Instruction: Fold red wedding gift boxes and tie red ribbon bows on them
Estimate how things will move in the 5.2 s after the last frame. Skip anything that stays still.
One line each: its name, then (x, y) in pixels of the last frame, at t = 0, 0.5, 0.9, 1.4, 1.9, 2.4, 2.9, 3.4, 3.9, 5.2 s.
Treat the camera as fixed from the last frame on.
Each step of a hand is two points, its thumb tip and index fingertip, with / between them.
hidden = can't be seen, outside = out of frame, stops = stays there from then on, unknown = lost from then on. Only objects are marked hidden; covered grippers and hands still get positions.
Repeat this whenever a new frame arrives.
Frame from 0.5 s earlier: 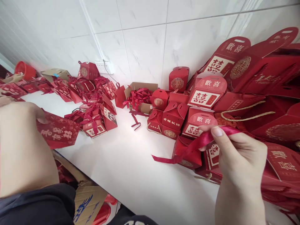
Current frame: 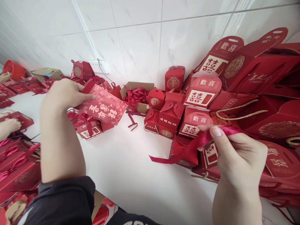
red satin ribbon: (193, 146) (194, 143) (191, 142) (177, 136) (175, 132) (185, 139) (148, 149) (160, 144) (162, 142) (234, 134)
red floral box with gold characters: (103, 105) (115, 110) (121, 113) (126, 113) stops
right hand: (209, 129)/(205, 129) (210, 128)/(207, 125) (205, 127)/(199, 125) (179, 127)/(172, 128) (185, 120)/(177, 123) (263, 120)/(232, 131) (176, 208)/(157, 195) (164, 130)/(160, 139) (164, 138)/(167, 151) (247, 146)/(239, 151)

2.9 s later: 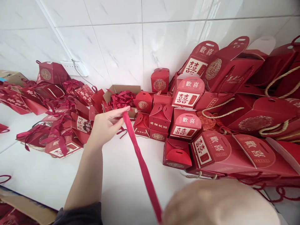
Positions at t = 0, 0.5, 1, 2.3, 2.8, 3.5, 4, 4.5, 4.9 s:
red satin ribbon: (142, 164) (155, 157) (157, 154) (230, 139) (189, 167) (169, 161) (170, 177) (165, 163) (158, 156)
small red gift box: (177, 154) (177, 154) hidden (179, 152) (162, 156) (154, 158) stops
left hand: (124, 119)/(129, 108) (155, 150)/(166, 127) (157, 147)/(160, 121) (180, 164)/(179, 148) (157, 161)/(151, 164) (153, 157)/(154, 159) (156, 156)/(158, 154) (158, 154)/(155, 162) (147, 150)/(148, 155)
right hand: outside (157, 140)/(154, 149) (158, 149)/(163, 163) (245, 151)/(238, 157) (198, 161)/(200, 172) (173, 160)/(170, 159) (171, 164)/(164, 162) (173, 169)/(164, 169) (166, 156)/(163, 146)

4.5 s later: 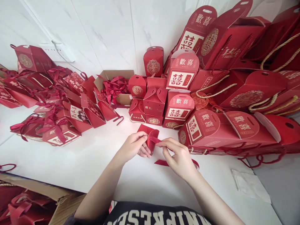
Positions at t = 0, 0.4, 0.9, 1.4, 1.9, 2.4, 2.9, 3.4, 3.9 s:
red satin ribbon: (157, 142) (151, 137) (143, 128) (137, 131) (134, 132) (157, 138) (158, 145) (156, 137) (151, 134)
small red gift box: (148, 139) (147, 140) (144, 140) (145, 142) (147, 141) (148, 140) (147, 144) (146, 144) (142, 154)
left hand: (151, 135)/(149, 142) (140, 132)/(142, 137) (135, 134)/(137, 135) (136, 135)/(136, 138) (119, 127)/(119, 130) (132, 132)/(133, 128) (140, 137)/(133, 144) (128, 134)/(122, 145) (136, 131)/(139, 130)
right hand: (165, 147)/(157, 147) (158, 136)/(155, 128) (146, 127)/(148, 124) (142, 131)/(142, 129) (151, 130)/(150, 128) (163, 135)/(162, 137) (159, 139)/(164, 148) (169, 131)/(169, 129) (164, 116)/(172, 101)

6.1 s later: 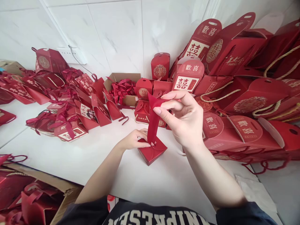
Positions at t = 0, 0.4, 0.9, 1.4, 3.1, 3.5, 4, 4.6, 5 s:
red satin ribbon: (153, 122) (151, 123) (153, 137) (151, 137) (155, 142) (137, 150) (141, 148) (153, 146) (157, 149)
left hand: (151, 147)/(154, 145) (154, 148)/(155, 147) (154, 147)/(153, 148) (153, 148)/(154, 147) (146, 140)/(147, 136) (154, 137)/(150, 138) (154, 147)/(152, 149) (152, 145)/(153, 147) (150, 146)/(151, 149)
right hand: (156, 107)/(165, 99) (152, 103)/(157, 97) (158, 141)/(154, 141) (151, 144)/(147, 140) (129, 156)/(129, 159) (143, 140)/(142, 141) (153, 141)/(157, 142) (159, 155)/(158, 159) (156, 140)/(151, 139)

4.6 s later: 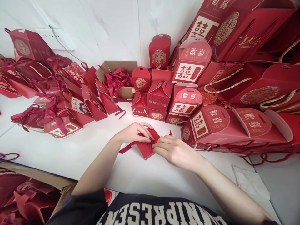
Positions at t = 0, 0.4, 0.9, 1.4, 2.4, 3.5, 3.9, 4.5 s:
red satin ribbon: (151, 142) (155, 144) (149, 148) (150, 148) (151, 145) (151, 140) (150, 141) (149, 139)
left hand: (150, 141)/(151, 142) (149, 142)/(150, 145) (146, 137)/(148, 137) (146, 137)/(147, 138) (147, 137)/(147, 137) (146, 138)/(149, 137) (146, 141)/(142, 141) (141, 139)/(131, 143)
right hand: (157, 151)/(157, 155) (154, 135)/(149, 135) (153, 137)/(151, 137) (156, 135)/(153, 137) (159, 134)/(153, 131) (156, 134)/(162, 140) (159, 144)/(165, 147) (158, 138)/(162, 147)

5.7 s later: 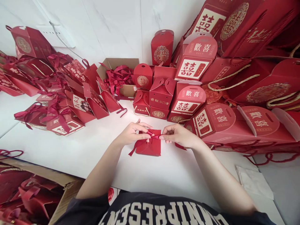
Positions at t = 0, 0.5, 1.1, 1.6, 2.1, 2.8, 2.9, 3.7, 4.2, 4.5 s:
red satin ribbon: (152, 136) (150, 137) (147, 138) (147, 137) (146, 139) (145, 139) (145, 140) (148, 138) (148, 138) (151, 139)
left hand: (150, 136)/(149, 141) (151, 140)/(152, 136) (151, 137)/(151, 138) (151, 137)/(146, 134) (150, 138)/(144, 136) (149, 132)/(145, 135) (151, 137)/(145, 135) (146, 137)/(150, 136) (146, 135)/(147, 137) (146, 137)/(147, 139)
right hand: (159, 138)/(163, 140) (163, 139)/(160, 142) (153, 135)/(151, 130) (153, 132)/(151, 136) (151, 132)/(151, 136) (155, 139)/(151, 142) (156, 138)/(151, 142) (155, 137)/(154, 137) (155, 137)/(154, 139) (154, 134)/(152, 135)

